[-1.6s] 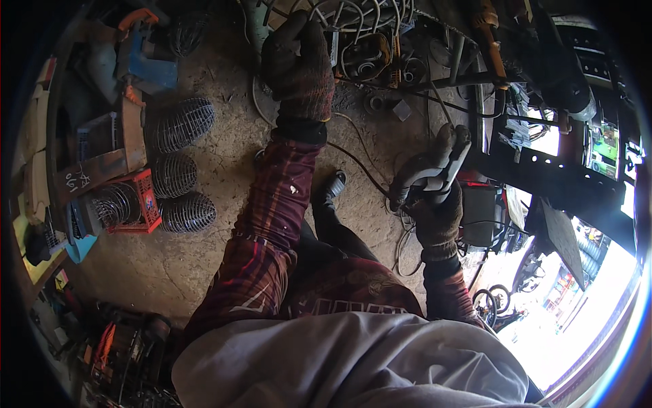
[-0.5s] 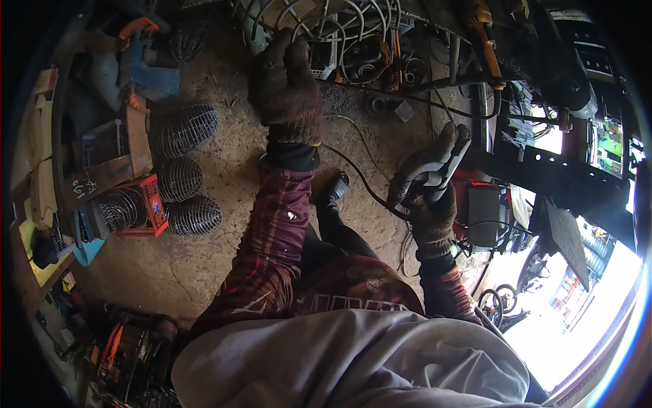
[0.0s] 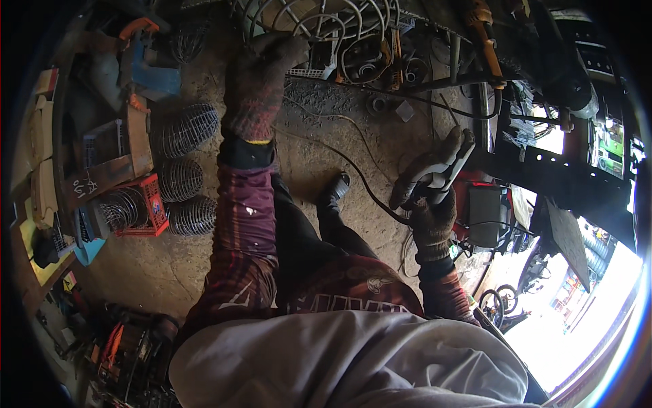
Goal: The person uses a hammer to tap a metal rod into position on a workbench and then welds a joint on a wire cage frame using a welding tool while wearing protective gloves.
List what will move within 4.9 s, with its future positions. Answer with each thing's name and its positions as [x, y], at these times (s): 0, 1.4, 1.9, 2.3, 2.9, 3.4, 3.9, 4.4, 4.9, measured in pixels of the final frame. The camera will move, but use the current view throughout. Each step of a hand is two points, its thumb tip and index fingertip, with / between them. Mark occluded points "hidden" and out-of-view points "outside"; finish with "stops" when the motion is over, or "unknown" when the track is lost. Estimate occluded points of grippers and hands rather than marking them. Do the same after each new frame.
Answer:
wrapped welding electrode holder: [435, 166] [434, 170] [432, 168] [433, 167] [444, 152] [405, 95] stops
right hand: [415, 196]/[429, 178] [416, 199]/[426, 177] [414, 197]/[424, 177] [409, 196]/[429, 174] [425, 163]/[435, 138] [389, 119]/[399, 97] stops

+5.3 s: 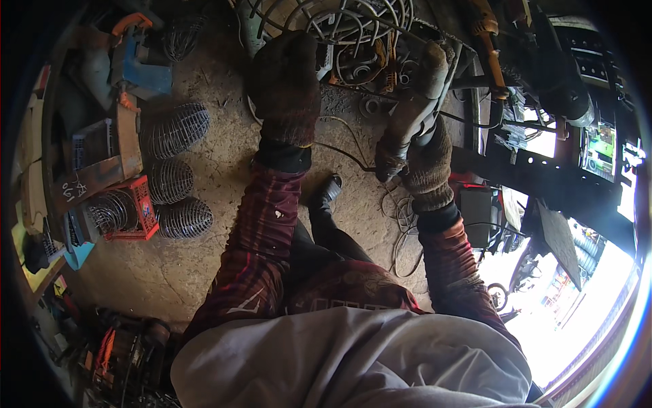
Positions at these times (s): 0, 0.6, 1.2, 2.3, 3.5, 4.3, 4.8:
wrapped welding electrode holder: [417, 106] [414, 104] [412, 100] [403, 96] [395, 93] [409, 101] [401, 98]
right hand: [397, 131]/[411, 111] [392, 129]/[408, 108] [391, 128]/[406, 106] [385, 125]/[400, 99] [384, 125]/[402, 93] [391, 127]/[400, 104] [390, 120]/[396, 102]

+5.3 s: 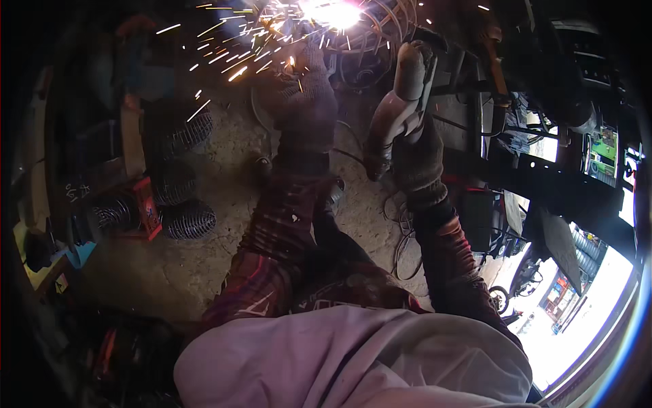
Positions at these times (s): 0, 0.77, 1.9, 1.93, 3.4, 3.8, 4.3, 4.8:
dome-shaped wire cage frame: [336, 22] [334, 21] [335, 21] [335, 20] [331, 19] [332, 20] [333, 21] [326, 3]
wrapped welding electrode holder: [401, 103] [406, 107] [413, 104] [413, 104] [404, 103] [397, 102] [392, 99] [527, 174]
right hand: [385, 135]/[397, 109] [393, 129]/[403, 109] [389, 133]/[406, 107] [390, 132]/[406, 107] [385, 131]/[403, 109] [381, 131]/[396, 108] [378, 128]/[395, 106] [517, 179]/[504, 148]

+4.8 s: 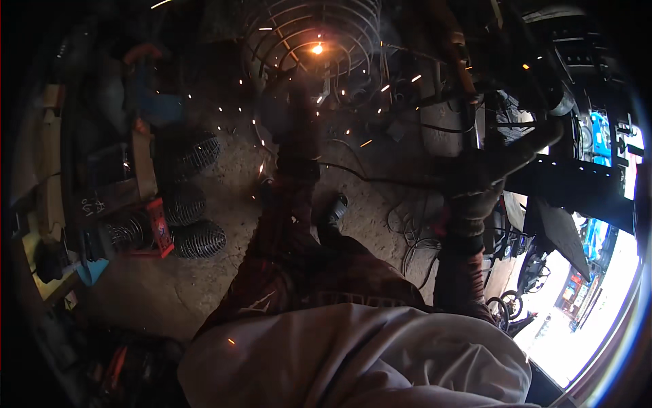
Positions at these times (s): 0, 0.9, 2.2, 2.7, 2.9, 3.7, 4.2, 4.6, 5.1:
dome-shaped wire cage frame: [314, 36] [320, 9] [315, 49] [307, 59] stops
wrapped welding electrode holder: [504, 161] [556, 122] hidden hidden hidden hidden hidden hidden hidden
left hand: [309, 81]/[305, 74] [290, 78]/[289, 77] [289, 88]/[289, 75] [287, 91]/[293, 77] [285, 88]/[292, 78] [300, 90]/[302, 80] [301, 93]/[297, 78] [301, 85]/[297, 77] [292, 91]/[295, 76]
right hand: [495, 167]/[480, 142] [564, 119]/[570, 133] [331, 97]/[333, 83] [339, 79]/[329, 78] [340, 78]/[330, 78] [334, 82]/[324, 79] [316, 101]/[321, 77] [322, 91]/[325, 75] [323, 89]/[326, 79]

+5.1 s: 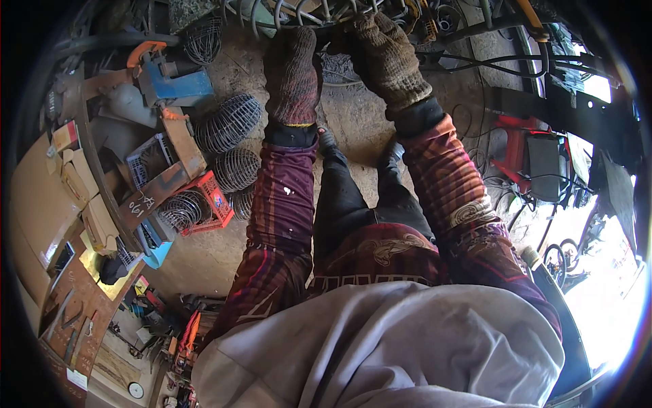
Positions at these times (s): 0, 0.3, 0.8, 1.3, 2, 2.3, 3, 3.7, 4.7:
dome-shaped wire cage frame: [301, 9] [299, 9] outside stops
left hand: [308, 45]/[306, 27] [311, 49]/[312, 33] [313, 229]/[310, 225] [494, 362]/[509, 341] outside outside outside [275, 183]/[269, 178] [273, 175]/[276, 172]
right hand: [343, 36]/[343, 22] [354, 38]/[346, 26] [447, 186]/[448, 199] [453, 131]/[449, 135] [456, 187]/[453, 193] [451, 162]/[447, 166] [424, 148]/[423, 154] [413, 171]/[413, 178] [425, 93]/[423, 102]

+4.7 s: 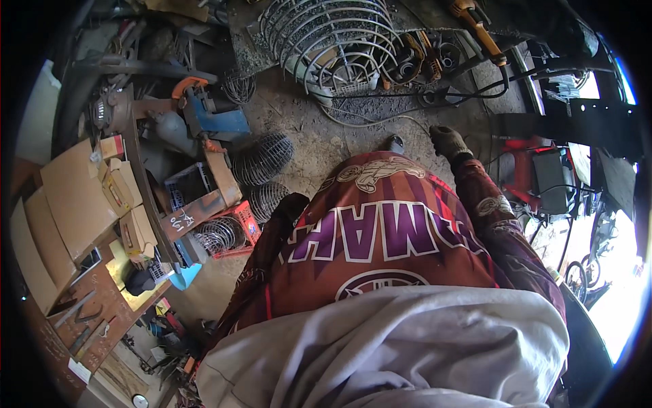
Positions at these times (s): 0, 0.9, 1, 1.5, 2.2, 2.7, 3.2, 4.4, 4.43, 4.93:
thin metal rod: hidden hidden hidden [404, 8] [404, 8] [403, 4] [436, 44] [427, 52] [428, 50] [427, 61]
left hand: [306, 202]/[309, 200] [289, 205]/[290, 203] [289, 200]/[290, 198] [317, 198]/[319, 193] [334, 204]/[332, 201] [327, 181]/[325, 184] [325, 164]/[322, 165] [313, 186]/[315, 183] [312, 186]/[315, 183] [314, 181]/[316, 179]
right hand: [430, 127]/[430, 134] [422, 178]/[421, 185] [421, 174]/[420, 181] [414, 131]/[413, 133] [419, 43]/[419, 28] [422, 31]/[423, 22] [439, 91]/[428, 88] [426, 84]/[420, 88] [426, 83]/[420, 88] [423, 99]/[417, 103]

